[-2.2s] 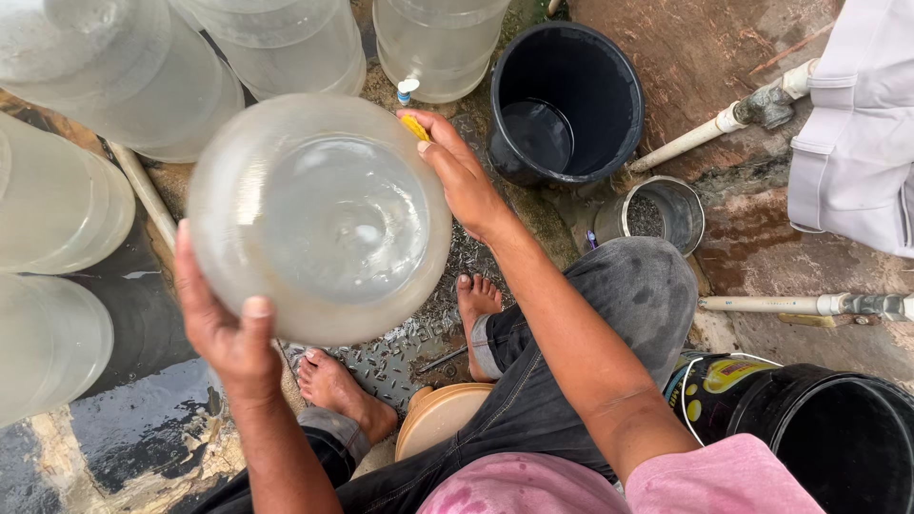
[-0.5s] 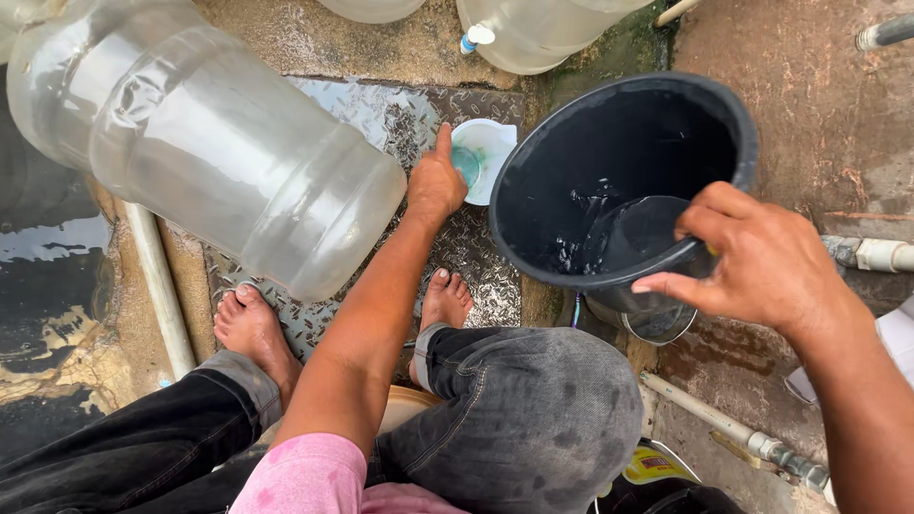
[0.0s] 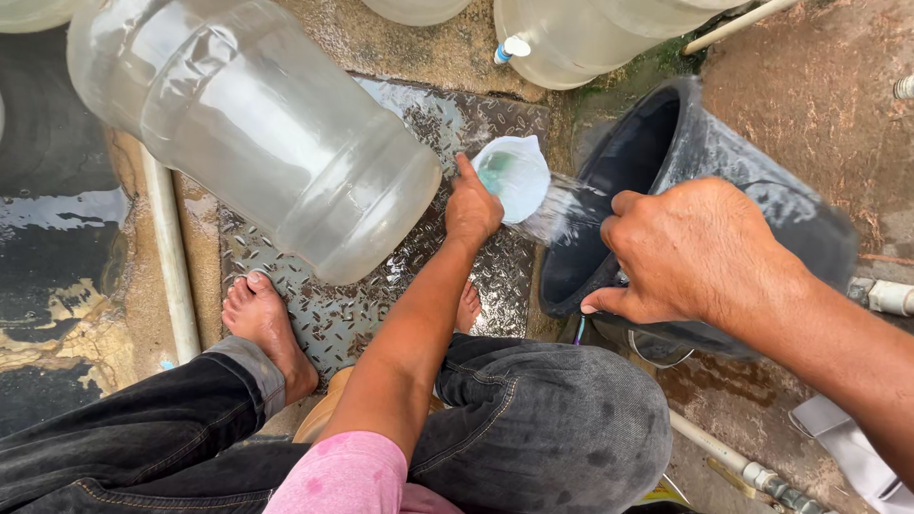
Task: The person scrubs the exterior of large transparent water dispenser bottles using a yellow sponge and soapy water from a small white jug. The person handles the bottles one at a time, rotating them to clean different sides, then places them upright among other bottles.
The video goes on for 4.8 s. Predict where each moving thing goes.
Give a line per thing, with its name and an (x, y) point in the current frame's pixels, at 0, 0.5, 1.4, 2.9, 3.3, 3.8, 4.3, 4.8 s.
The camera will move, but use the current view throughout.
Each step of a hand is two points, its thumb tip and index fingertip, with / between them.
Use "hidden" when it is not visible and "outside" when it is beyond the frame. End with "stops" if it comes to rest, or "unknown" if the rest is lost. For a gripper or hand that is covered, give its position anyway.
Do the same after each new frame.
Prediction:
large clear water bottle: (250, 131) (250, 131) (247, 135) (292, 182) (303, 195) (312, 192) (291, 173) (297, 206)
yellow sponge: hidden hidden hidden (230, 173) (233, 213) (235, 153) (355, 138) (355, 186)
plain black plastic bucket: (693, 214) (646, 179) (660, 182) stops
left hand: (490, 199)/(455, 152) (486, 193)/(466, 164) (277, 153)/(238, 102) (325, 234)/(281, 207) (317, 233)/(276, 210) (305, 187)/(248, 137) (401, 190)/(365, 125) (404, 236)/(372, 175)
right hand: (591, 309)/(654, 250) (632, 297)/(690, 252) (475, 183)/(476, 176) (251, 207)/(261, 137) (242, 250)/(238, 176) (444, 147)/(467, 156) (446, 188)/(469, 173) (468, 188)/(484, 177)

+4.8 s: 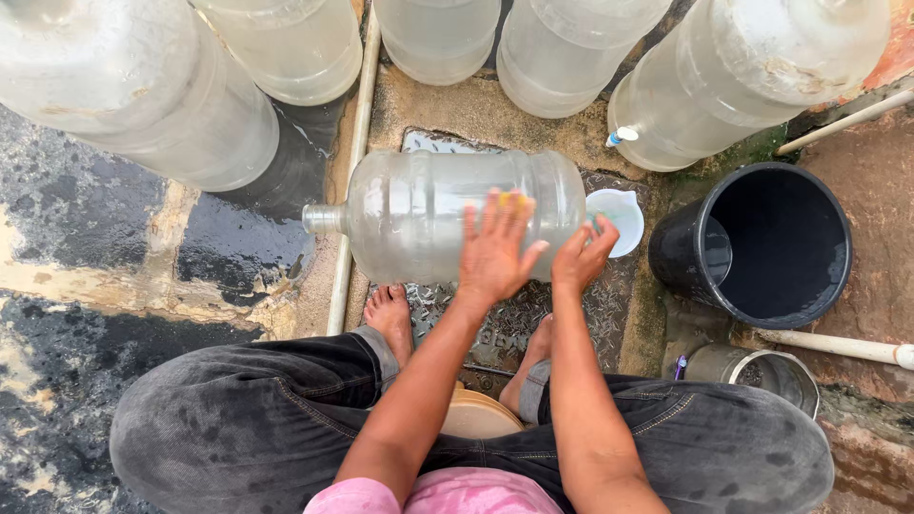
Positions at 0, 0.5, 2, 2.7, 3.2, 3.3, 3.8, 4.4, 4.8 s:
large clear water bottle: (460, 217) (470, 198) (463, 205) (457, 192) (461, 188) (462, 193) (458, 191) (459, 184) (464, 201)
yellow sponge: (510, 201) (374, 176) (575, 216) (559, 200) (551, 163) (550, 155) (550, 144) (514, 111) (534, 141)
left hand: (540, 242)/(523, 195) (416, 187)/(375, 162) (590, 249)/(575, 197) (555, 223)/(553, 179) (530, 249)/(509, 183) (522, 246)/(505, 184) (528, 304)/(531, 255) (460, 268)/(454, 208) (446, 274)/(463, 248)
right hand: (587, 219)/(600, 214) (567, 193)/(598, 191) (537, 269)/(564, 263) (545, 238)/(587, 228) (521, 140)/(549, 128) (510, 185)/(549, 155) (525, 157)/(556, 138) (476, 150)/(500, 120) (512, 170)/(538, 140)

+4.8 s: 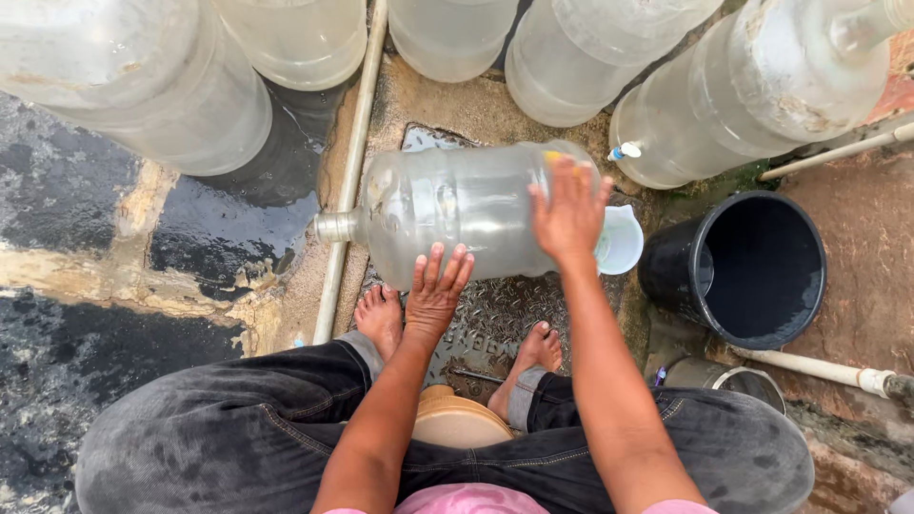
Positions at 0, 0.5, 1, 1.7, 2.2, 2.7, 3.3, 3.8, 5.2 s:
large clear water bottle: (474, 211) (476, 210) (476, 209) (475, 215) (486, 199) (478, 203) (452, 209) (454, 221) (452, 198)
yellow sponge: (554, 157) (548, 159) (548, 152) (591, 175) (613, 202) (588, 195) (561, 186) hidden (376, 207)
left hand: (448, 282)/(469, 259) (470, 273)/(464, 253) (475, 217)/(434, 182) (453, 257)/(426, 235) (535, 253)/(524, 218) (535, 251)/(528, 214) (526, 239)/(516, 197) (523, 268)/(511, 228) (415, 236)/(370, 213)
right hand: (530, 185)/(556, 156) (530, 188)/(556, 157) (530, 180)/(548, 157) (567, 183)/(588, 164) (606, 221)/(609, 209) (588, 234)/(586, 231) (560, 172)/(553, 182) (522, 163)/(530, 175) (380, 222)/(386, 180)

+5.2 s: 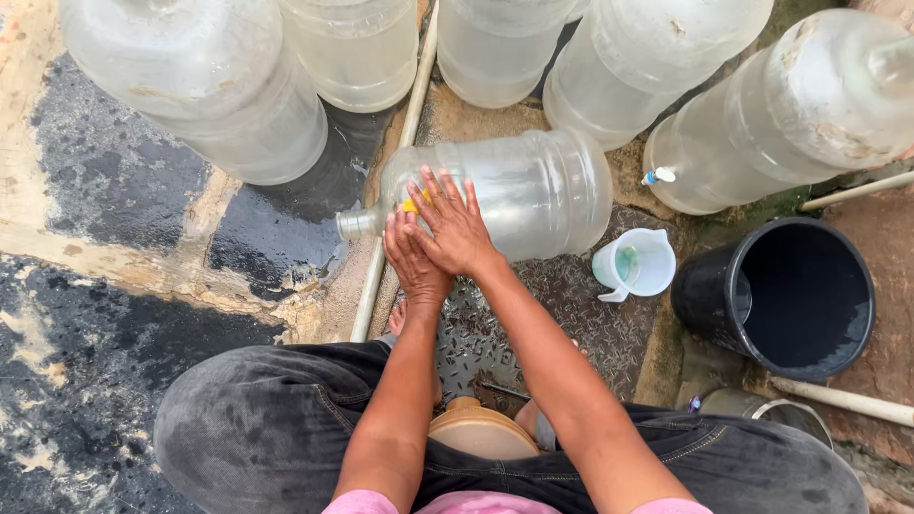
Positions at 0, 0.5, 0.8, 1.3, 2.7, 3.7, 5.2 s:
large clear water bottle: (488, 197) (484, 199) (492, 209) (505, 209) (472, 226) (494, 178) (485, 176)
yellow sponge: (414, 201) (421, 176) (578, 147) (535, 182) (565, 211) (537, 190) (404, 149)
small white jug: (636, 263) (636, 263) (636, 263) (636, 263) (636, 263) (650, 253) (652, 289)
left hand: (450, 231)/(410, 206) (448, 251)/(406, 234) (453, 265)/(414, 252) (450, 277)/(415, 278) (604, 269)/(584, 217) (551, 236)/(535, 189) (403, 159)/(396, 156)
right hand: (418, 215)/(426, 176) (403, 217)/(418, 168) (540, 154)/(559, 137) (513, 201)/(541, 170) (537, 299)/(565, 289) (668, 258)/(686, 242) (561, 224)/(598, 211)

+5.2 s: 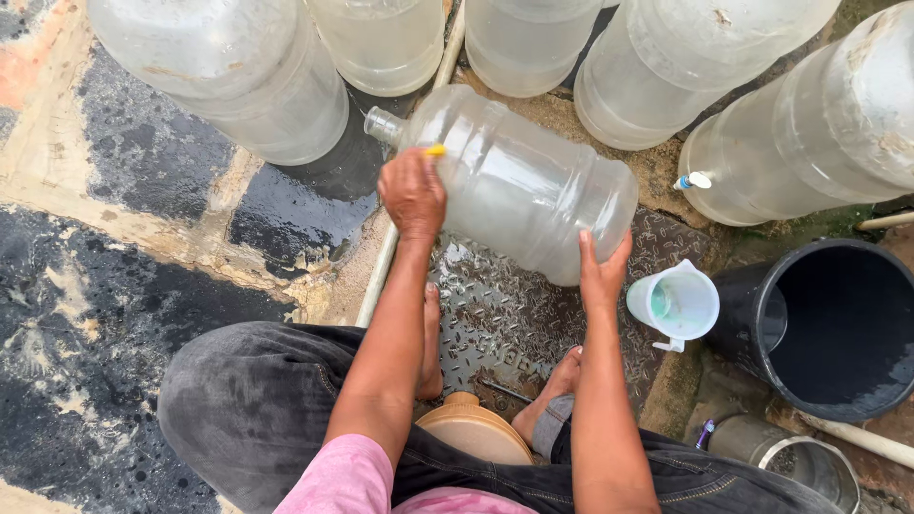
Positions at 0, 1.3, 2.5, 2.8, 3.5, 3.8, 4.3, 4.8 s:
large clear water bottle: (511, 183) (901, 175) (774, 138) (558, 213) (167, 283) (196, 303) (251, 255) (251, 255)
large clear water bottle: (528, 40) (528, 40) (528, 40) (528, 40) (528, 40) (528, 40) (528, 40) (580, 16)
left hand: (430, 159)/(424, 156) (596, 217)/(591, 163) (551, 257)/(543, 202) (279, 263)/(279, 224) (412, 313)/(404, 300) (401, 262)/(391, 255) unknown
right hand: (585, 239)/(626, 228) outside (665, 259)/(649, 220) (641, 271)/(552, 226) (649, 262)/(638, 255) (695, 288)/(686, 285) (677, 304)/(674, 302) (628, 280)/(631, 274)

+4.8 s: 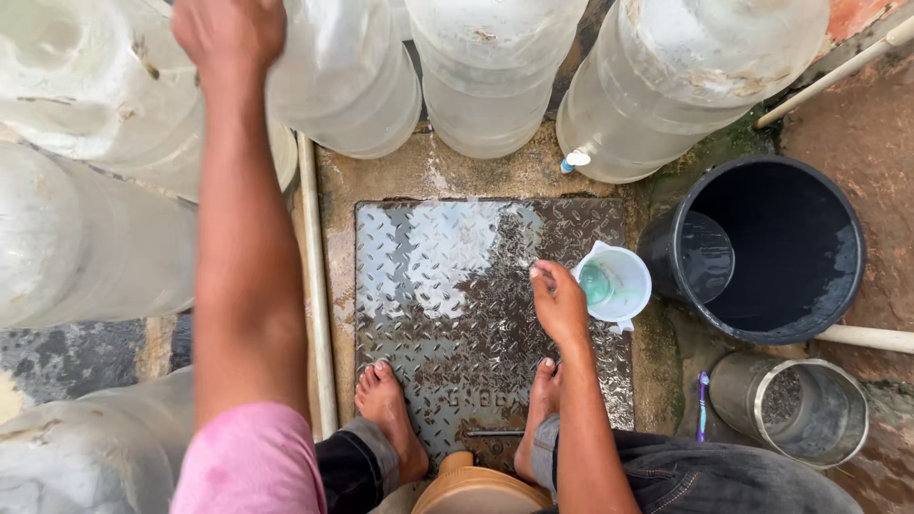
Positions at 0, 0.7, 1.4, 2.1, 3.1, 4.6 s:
large clear water bottle: (336, 69) (399, 236) (399, 253) (403, 261) (470, 258) (422, 238)
yellow sponge: hidden (409, 387) hidden hidden (483, 218) (466, 213)
small white jug: (611, 284) (611, 284) (611, 284) (611, 284) (625, 260) outside
left hand: (276, 3)/(232, 7) (356, 395)/(334, 401) (250, 349)/(266, 327) (284, 320)/(308, 301) (523, 279)/(489, 225) (465, 245)/(453, 220)
right hand: (532, 280)/(536, 270) (405, 370)/(399, 369) (595, 278)/(592, 269) (377, 300)/(395, 265) (626, 272)/(662, 271) outside

